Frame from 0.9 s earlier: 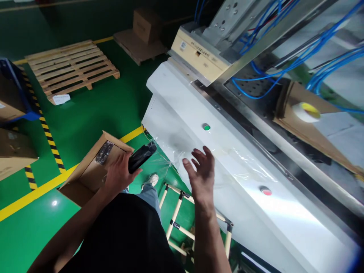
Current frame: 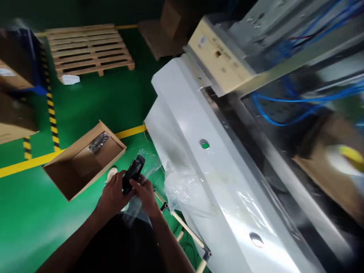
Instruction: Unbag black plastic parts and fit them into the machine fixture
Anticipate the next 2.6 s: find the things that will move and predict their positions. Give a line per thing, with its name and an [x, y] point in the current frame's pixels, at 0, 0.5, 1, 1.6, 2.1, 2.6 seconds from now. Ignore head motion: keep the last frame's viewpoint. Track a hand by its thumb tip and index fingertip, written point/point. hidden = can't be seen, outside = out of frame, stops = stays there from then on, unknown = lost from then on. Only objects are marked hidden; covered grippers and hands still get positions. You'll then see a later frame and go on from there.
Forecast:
black plastic part in clear bag: [132, 175] [136, 180] [120, 177] [99, 167] [94, 161] [92, 162]
left hand: [131, 186]/[126, 173] [125, 177]/[127, 176] [105, 166]/[103, 161] [82, 144]/[86, 148] [76, 144]/[81, 148] [93, 158]/[92, 160]
right hand: [128, 179]/[128, 179] [136, 177]/[136, 179] [120, 171]/[122, 175] [102, 162]/[106, 170] [98, 157]/[101, 164] [109, 156]/[112, 159]

